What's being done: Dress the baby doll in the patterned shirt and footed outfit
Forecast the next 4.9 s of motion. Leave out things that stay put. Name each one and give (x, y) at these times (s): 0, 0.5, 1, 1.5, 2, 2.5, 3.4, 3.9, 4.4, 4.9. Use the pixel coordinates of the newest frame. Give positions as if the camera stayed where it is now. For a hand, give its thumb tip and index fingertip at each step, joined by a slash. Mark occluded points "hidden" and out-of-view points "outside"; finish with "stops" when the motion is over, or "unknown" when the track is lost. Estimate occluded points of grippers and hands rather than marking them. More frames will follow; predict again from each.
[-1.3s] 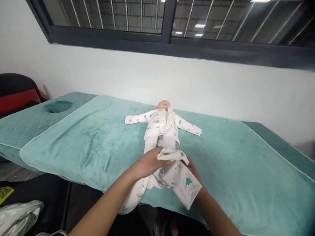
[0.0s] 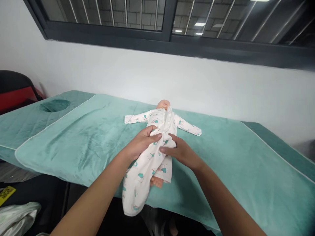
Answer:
white patterned baby pants: (150, 164) (150, 163) (152, 163) (153, 159) (152, 169) (148, 182) (147, 166) (150, 158) (153, 163) (153, 163)
left hand: (163, 135)/(162, 134) (155, 142)/(157, 139) (151, 143)/(153, 141) (150, 146)/(153, 143) (142, 160)/(143, 154) (138, 185)/(138, 179) (136, 151)/(138, 151) (137, 142)/(139, 139) (156, 137)/(158, 130) (128, 129)/(127, 128)
right hand: (164, 148)/(161, 141) (157, 137)/(154, 135) (152, 141)/(148, 139) (153, 143)/(148, 142) (148, 155)/(148, 154) (147, 168)/(148, 165) (151, 161)/(147, 155) (158, 147)/(154, 142) (163, 139)/(167, 137) (204, 142)/(205, 146)

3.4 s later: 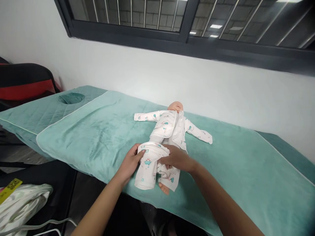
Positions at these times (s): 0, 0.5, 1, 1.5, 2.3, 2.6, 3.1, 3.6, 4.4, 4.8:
white patterned baby pants: (155, 165) (158, 158) (161, 162) (161, 162) (160, 165) (162, 161) (163, 156) (164, 155) (164, 155) (164, 150)
left hand: (146, 150)/(147, 149) (146, 140)/(149, 138) (165, 137)/(167, 131) (137, 127)/(137, 125) (150, 145)/(150, 147) (152, 146)/(151, 148) (154, 129)/(153, 130) (158, 130)/(157, 128) (163, 123)/(161, 125) (165, 115)/(163, 115)
right hand: (159, 161)/(155, 154) (167, 148)/(163, 143) (172, 140)/(177, 138) (215, 148)/(215, 152) (174, 159)/(178, 162) (179, 140)/(180, 142) (179, 129)/(180, 131) (182, 129)/(184, 133) (182, 130)/(181, 133) (183, 123)/(184, 128)

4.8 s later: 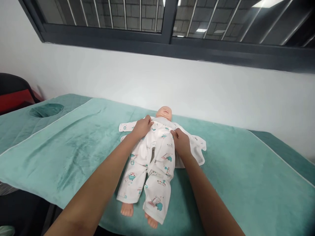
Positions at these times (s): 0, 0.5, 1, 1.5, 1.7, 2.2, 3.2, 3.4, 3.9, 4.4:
left hand: (153, 123)/(150, 124) (148, 130)/(145, 135) (144, 140)/(147, 136) (144, 139)/(149, 136) (146, 138)/(148, 136) (149, 135)/(146, 133) (147, 128)/(145, 130) (147, 122)/(144, 125) (149, 124)/(148, 126) (148, 121)/(148, 122)
right hand: (173, 132)/(174, 137) (173, 132)/(177, 140) (174, 144)/(172, 143) (174, 142)/(174, 142) (172, 142)/(173, 141) (172, 140)/(173, 138) (174, 131)/(171, 128) (174, 125)/(174, 128) (172, 126)/(172, 128) (172, 122)/(173, 127)

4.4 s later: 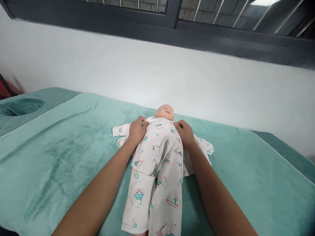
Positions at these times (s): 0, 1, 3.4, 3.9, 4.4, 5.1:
white patterned baby pants: (157, 174) (157, 180) (158, 182) (151, 183) (161, 189) (161, 194)
baby doll: (160, 147) (161, 150) (161, 152) (157, 152) (162, 156) (162, 159)
left hand: (147, 122)/(147, 123) (142, 145)/(145, 145) unknown
right hand: (175, 123)/(176, 128) (180, 152)/(175, 148) (173, 157)/(169, 150) (160, 174)/(158, 163) (169, 175)/(167, 166) (183, 186)/(173, 179)

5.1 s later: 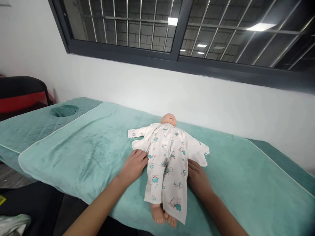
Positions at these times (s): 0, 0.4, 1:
left hand: (146, 162)/(147, 164) (145, 159)/(145, 163) (140, 135)/(140, 138)
right hand: (183, 170)/(175, 166) (195, 179)/(185, 173) (201, 141)/(201, 143)

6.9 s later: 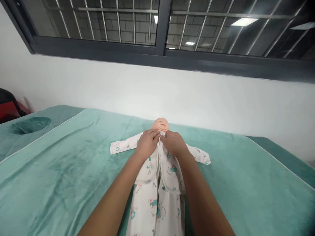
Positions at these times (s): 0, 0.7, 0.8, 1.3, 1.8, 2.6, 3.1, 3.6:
left hand: (159, 135)/(162, 134) (161, 128)/(163, 131) (161, 128)/(163, 131) (164, 130)/(163, 132) (164, 131)/(164, 134) (161, 132)/(163, 131) (162, 132)/(163, 131) (160, 138)/(159, 142)
right hand: (162, 137)/(164, 141) (164, 130)/(162, 131) (165, 131)/(163, 133) (168, 136)/(165, 135) (164, 137)/(161, 136) (166, 136)/(164, 136) (164, 135)/(164, 137) (160, 139)/(165, 146)

